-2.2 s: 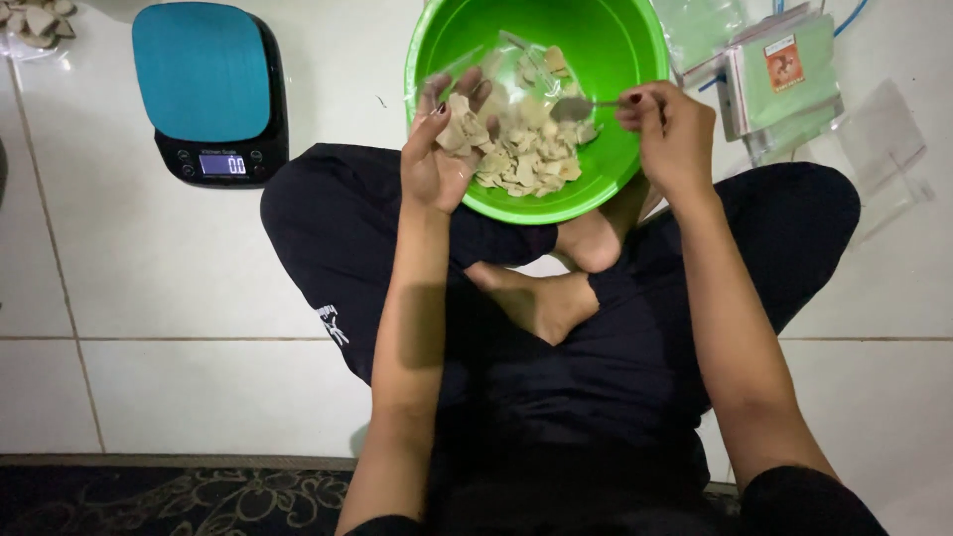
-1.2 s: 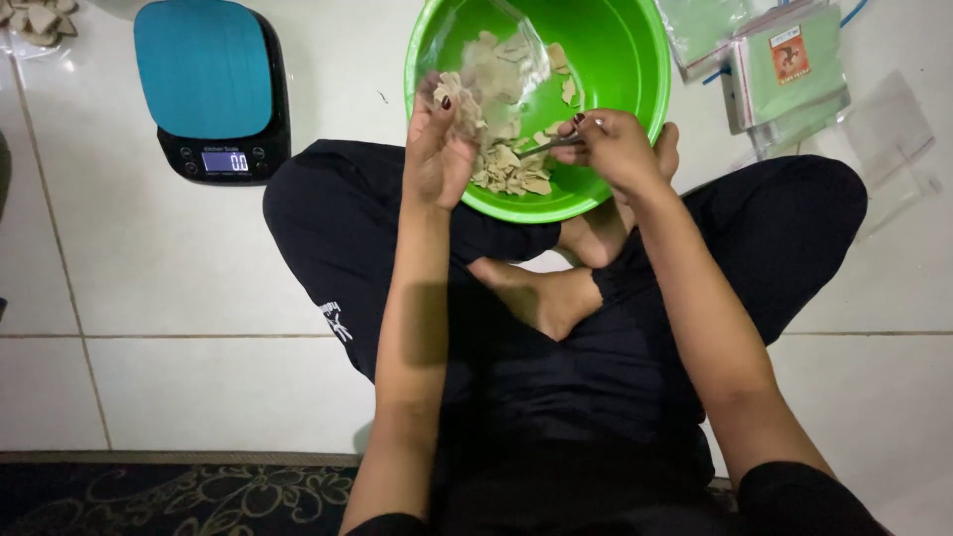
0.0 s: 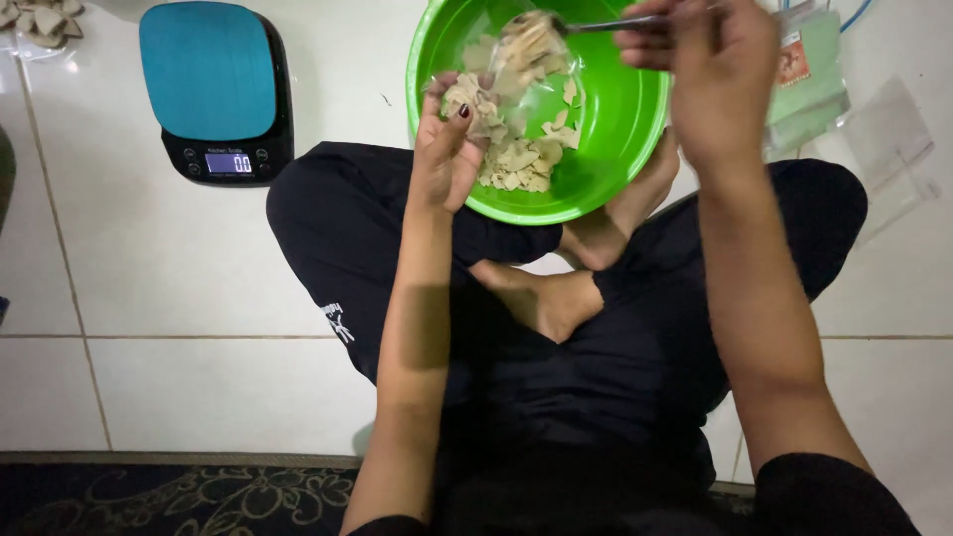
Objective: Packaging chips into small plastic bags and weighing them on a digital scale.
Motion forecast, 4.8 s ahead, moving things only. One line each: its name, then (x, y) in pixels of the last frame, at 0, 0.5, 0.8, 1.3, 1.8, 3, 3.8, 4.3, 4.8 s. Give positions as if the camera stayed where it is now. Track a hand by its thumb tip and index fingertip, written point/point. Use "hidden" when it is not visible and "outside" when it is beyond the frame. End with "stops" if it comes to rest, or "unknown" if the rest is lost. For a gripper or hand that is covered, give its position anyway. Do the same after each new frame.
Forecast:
metal spoon: (603, 25) (607, 39) (542, 90) (538, 144) (616, 114) (619, 82) (571, 150) (621, 107) (588, 33)
small clear plastic bag of chips: (488, 86) (480, 89) (478, 83) (479, 79) (478, 77) (468, 76) (473, 91) (474, 85) (475, 94)
left hand: (471, 117)/(454, 78) (463, 112)/(459, 77) (446, 109)/(446, 75) (438, 110)/(445, 63) (437, 112)/(439, 61) (427, 113)/(447, 66) (440, 119)/(433, 64) (448, 120)/(434, 62) (455, 127)/(436, 66)
right hand: outside/(651, 4) (656, 48)/(636, 44) (571, 98)/(555, 94) (579, 111)/(561, 126) (681, 80)/(665, 94) (667, 68)/(647, 68) (611, 115)/(593, 132) (707, 60)/(684, 76) (699, 34)/(661, 35)

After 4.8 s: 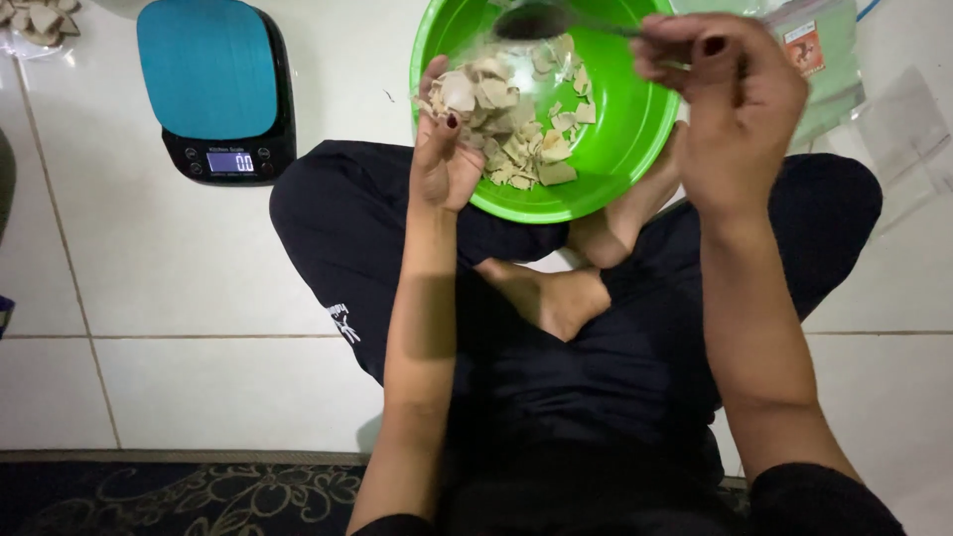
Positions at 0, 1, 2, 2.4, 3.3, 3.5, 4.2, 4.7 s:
metal spoon: (599, 28) (555, 147) (565, 143) (545, 133) (688, 57) (636, 30) (555, 95) (700, 9)
right hand: (716, 30)/(675, 30) (600, 109)/(579, 123) (610, 112)/(591, 127) (593, 106)/(576, 120) (809, 16)/(776, 42) outside/(722, 13) (617, 81)/(598, 89) (817, 9)/(772, 18)

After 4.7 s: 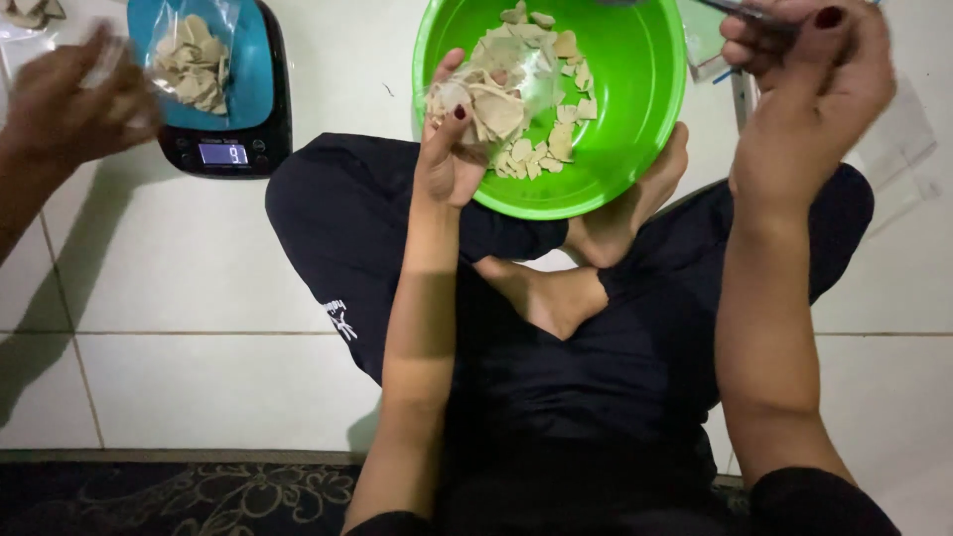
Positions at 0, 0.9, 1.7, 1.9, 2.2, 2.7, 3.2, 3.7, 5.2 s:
metal spoon: (715, 6) (568, 145) (659, 95) (680, 50) (602, 28) (693, 27) (684, 72) (683, 86) (630, 112)
small clear plastic bag of chips: (488, 98) (488, 85) (492, 88) (495, 89) (498, 87) (481, 92) (362, 73) (214, 52) (196, 63)
left hand: (471, 116)/(459, 55) (464, 116)/(463, 68) (468, 116)/(468, 68) (472, 118)/(469, 72) (476, 124)/(469, 64) (461, 114)/(443, 43) (292, 58)/(317, 10) (168, 38)/(181, 50) (373, 58)/(333, 23)
right hand: (835, 9)/(786, 18) (608, 114)/(592, 126) (746, 49)/(733, 56) (796, 8)/(769, 20) outside/(674, 3) (819, 32)/(776, 39) (784, 74)/(753, 80) (766, 98)/(743, 96) (696, 108)/(677, 110)

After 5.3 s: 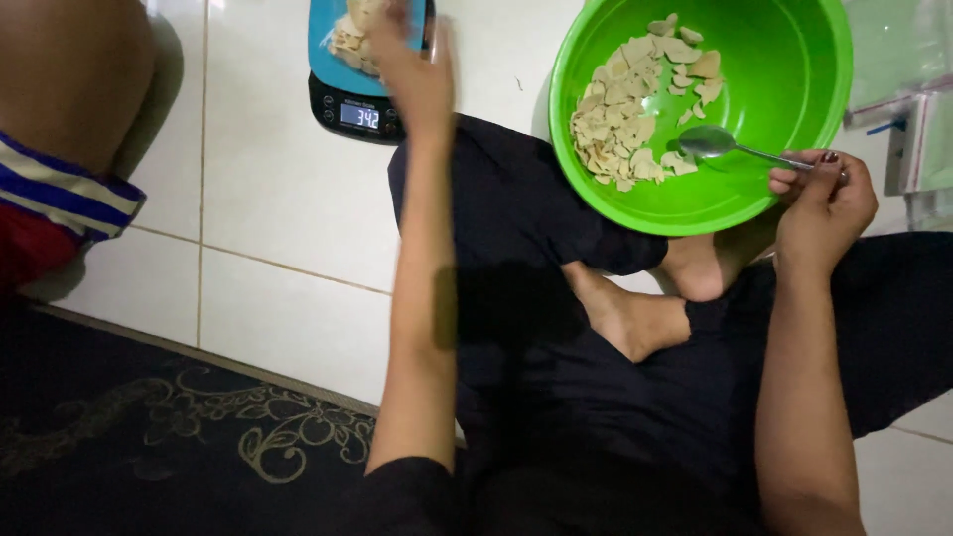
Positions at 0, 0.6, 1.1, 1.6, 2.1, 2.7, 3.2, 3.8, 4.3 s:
metal spoon: (753, 152) (752, 151) (783, 139) (848, 159) (793, 175) (866, 154) (813, 133) (795, 149) (772, 154)
small clear plastic bag of chips: (357, 36) (384, 14) (544, 41) (674, 139) (672, 142) (640, 140) (549, 64) (356, 24) (369, 27)
left hand: (437, 27)/(395, 7) (355, 19)/(353, 5) (522, 44)/outside (662, 135)/(647, 80) (671, 143)/(662, 92) (622, 129)/(616, 95) (506, 62)/(497, 49) (327, 15)/(324, 15) (342, 34)/(317, 18)
right hand: (831, 161)/(808, 159) (834, 156)/(809, 158) (904, 151)/(867, 152) outside/(941, 181) (923, 164)/(867, 177) outside (915, 161)/(875, 162) (895, 162)/(866, 167) (866, 165)/(841, 170)

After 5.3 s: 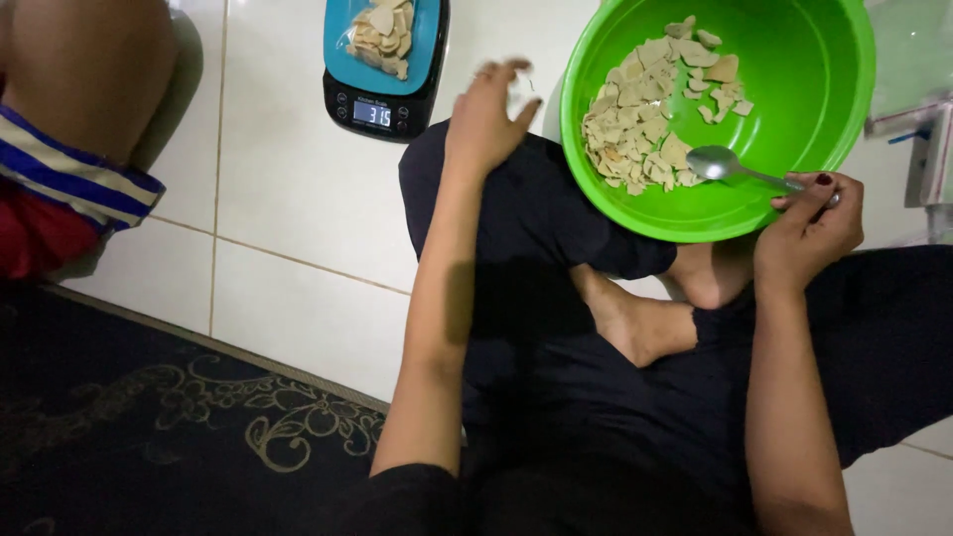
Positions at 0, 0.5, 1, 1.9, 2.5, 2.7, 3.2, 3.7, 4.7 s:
metal spoon: (756, 174) (756, 174) (754, 174) (753, 173) (772, 173) (851, 169) (831, 185) (791, 191) (812, 177)
small clear plastic bag of chips: (381, 36) (381, 36) (381, 36) (379, 15) (559, 78) (625, 135) (653, 167) (662, 168) (592, 128)
left hand: (537, 104)/(530, 69) (356, 19)/(332, 4) (349, 22)/(350, 17) (350, 13)/(344, 9) (526, 61)/(527, 26) (603, 109)/(606, 100) (643, 149)/(644, 118) (658, 153)/(650, 113) (567, 116)/(569, 97)
right hand: (835, 181)/(813, 180) (831, 180)/(807, 183) (830, 179)/(810, 179) (832, 179)/(810, 179) (881, 185)/(847, 190) outside outside/(934, 196) (938, 179)/(892, 191) (916, 185)/(870, 189)

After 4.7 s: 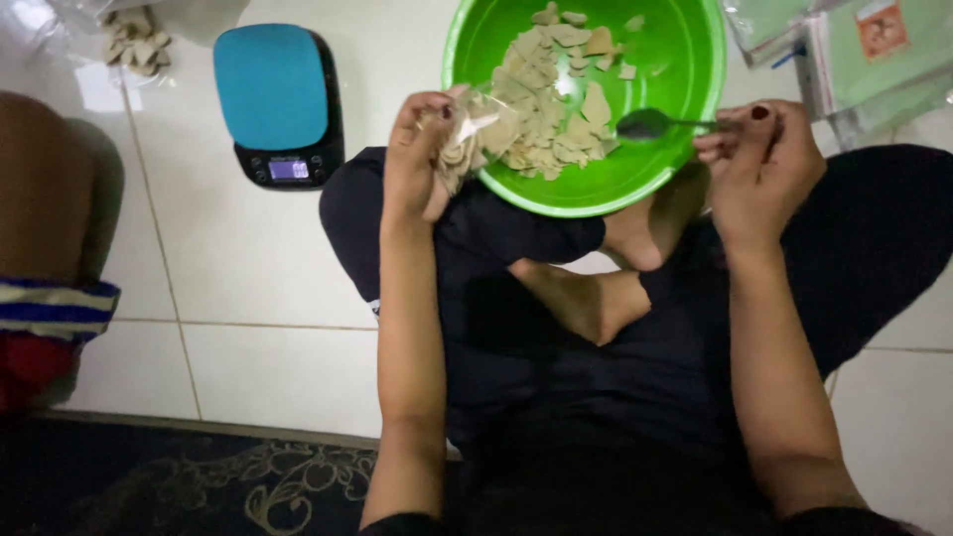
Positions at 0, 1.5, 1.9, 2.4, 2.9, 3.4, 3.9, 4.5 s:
metal spoon: (682, 124) (651, 148) (653, 149) (652, 148) (653, 147) (657, 150) (663, 145) (662, 143)
small clear plastic bag of chips: (474, 131) (252, 105) (252, 105) (270, 81) (251, 58) outside outside hidden
left hand: (450, 126)/(444, 109) (451, 146)/(443, 99) (450, 133)/(440, 103) (241, 75)/(226, 79) (210, 77)/(200, 73) outside outside outside
right hand: (767, 108)/(739, 121) (724, 121)/(710, 131) (724, 118)/(710, 129) (721, 124)/(709, 130) (724, 123)/(712, 124) (724, 124)/(708, 136) (727, 117)/(701, 131) (726, 115)/(702, 131)

